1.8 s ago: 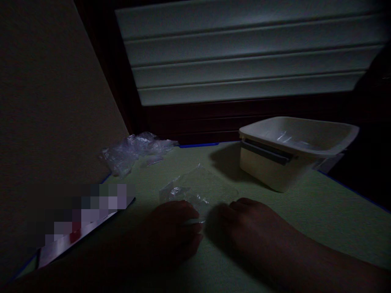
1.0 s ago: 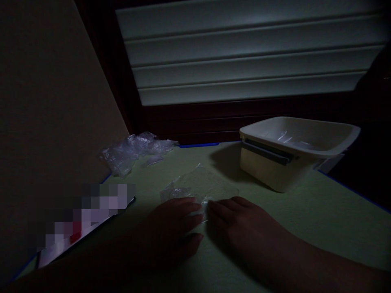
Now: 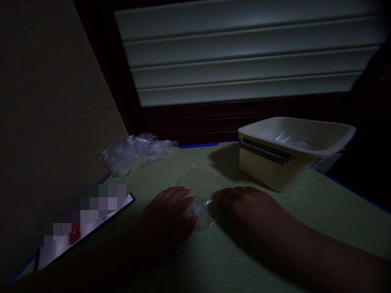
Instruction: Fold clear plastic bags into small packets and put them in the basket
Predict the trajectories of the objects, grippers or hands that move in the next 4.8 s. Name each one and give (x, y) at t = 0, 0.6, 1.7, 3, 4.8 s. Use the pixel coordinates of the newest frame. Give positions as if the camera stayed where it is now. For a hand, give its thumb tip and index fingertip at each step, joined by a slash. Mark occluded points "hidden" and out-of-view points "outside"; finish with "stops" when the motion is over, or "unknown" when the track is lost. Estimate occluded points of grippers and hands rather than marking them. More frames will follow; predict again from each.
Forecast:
clear plastic bag: (199, 198) (201, 210) (207, 231) (211, 236) (211, 228)
left hand: (192, 219)/(196, 203) (198, 228)/(197, 217) unknown
right hand: (229, 209)/(222, 211) (224, 205)/(216, 202) (222, 205)/(218, 206) (222, 206)/(214, 206) (227, 178)/(223, 177)

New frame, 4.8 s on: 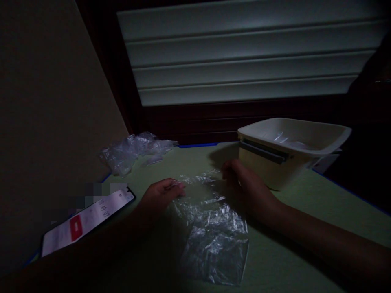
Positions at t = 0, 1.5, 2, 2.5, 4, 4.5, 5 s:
clear plastic bag: (211, 225) (213, 227) (214, 230) (216, 231) (220, 241) (220, 244) (222, 244)
left hand: (185, 182)/(183, 191) (178, 192)/(182, 195) (170, 199)/(183, 200) (172, 207)/(182, 204) (180, 208)/(191, 205) stops
right hand: (226, 177)/(223, 176) (227, 185)/(218, 186) unknown

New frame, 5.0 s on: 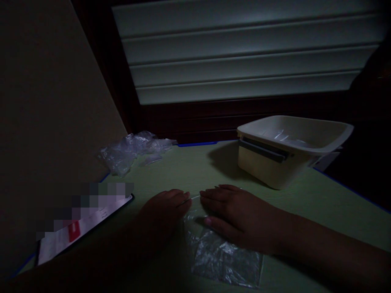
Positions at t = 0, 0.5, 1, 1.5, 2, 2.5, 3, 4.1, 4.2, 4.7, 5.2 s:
clear plastic bag: (221, 244) (222, 237) (221, 236) (217, 232) (212, 222) (210, 224) (211, 224) (210, 229) (210, 230) (207, 231) (206, 233)
left hand: (178, 208)/(191, 204) (177, 210)/(190, 205) (177, 210)/(187, 206) (184, 198)/(189, 187) (183, 195)/(185, 200) (182, 199)/(185, 199) (180, 200)/(186, 202) (175, 214)/(184, 220) (176, 215)/(184, 219) (176, 214)/(188, 214) (178, 219)/(184, 222)
right hand: (206, 221)/(201, 210) (233, 202)/(232, 207) (221, 192)/(229, 191) (222, 187)/(223, 191) (216, 184)/(217, 181) (217, 193)/(216, 192) (219, 196)/(216, 193) (227, 203)/(221, 205) (225, 206)/(224, 209) (221, 216)/(220, 220) (209, 224)/(198, 208)

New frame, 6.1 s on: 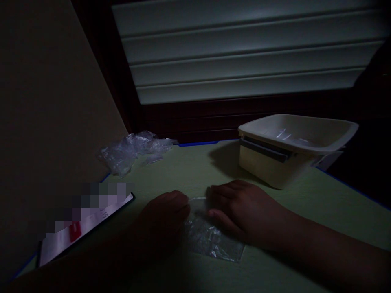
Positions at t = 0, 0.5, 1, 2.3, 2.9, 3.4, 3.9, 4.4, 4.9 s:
clear plastic bag: (209, 230) (209, 229) (210, 228) (206, 212) (202, 210) (202, 211) (202, 212) (202, 209) (205, 209)
left hand: (179, 217)/(186, 218) (181, 220)/(191, 213) (181, 219)/(191, 212) unknown
right hand: (208, 214)/(213, 208) (212, 220)/(217, 218) (232, 214)/(233, 222) (217, 191)/(221, 194) (214, 197)/(213, 179) (216, 198)/(218, 197) (218, 207)/(219, 205) (222, 198)/(223, 199) (233, 193)/(224, 197)

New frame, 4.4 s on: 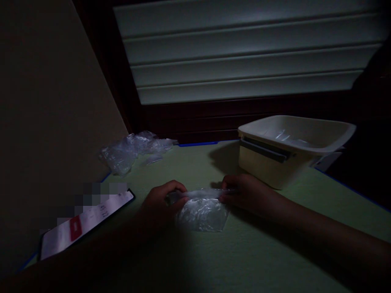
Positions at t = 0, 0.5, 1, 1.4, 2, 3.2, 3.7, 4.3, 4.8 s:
left hand: (186, 197)/(184, 197) (184, 201)/(188, 205) (178, 202)/(184, 206) (173, 207)/(185, 205) (174, 207)/(184, 207) (181, 211)/(187, 213) (180, 212)/(187, 212) (175, 212)/(182, 216) (176, 212)/(181, 216)
right hand: (221, 198)/(223, 199) (232, 193)/(223, 197) (236, 191)/(226, 196) (236, 188)/(230, 193) (208, 213)/(197, 194) (210, 242)/(208, 196) (217, 231)/(213, 196) (216, 191)/(213, 186) (218, 191)/(213, 190)

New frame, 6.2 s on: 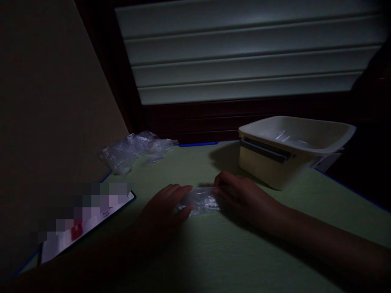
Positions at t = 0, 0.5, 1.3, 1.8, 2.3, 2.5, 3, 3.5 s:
left hand: (190, 205)/(192, 191) (187, 204)/(192, 196) (185, 208)/(194, 215) (182, 210)/(197, 214) (182, 209)/(197, 209) (182, 210)/(200, 208) stops
right hand: (217, 193)/(215, 193) (216, 203)/(209, 199) (223, 203)/(215, 208) (223, 198)/(220, 201) (229, 189)/(225, 191) (222, 193)/(209, 181) (211, 222)/(205, 191) (214, 207)/(216, 181)

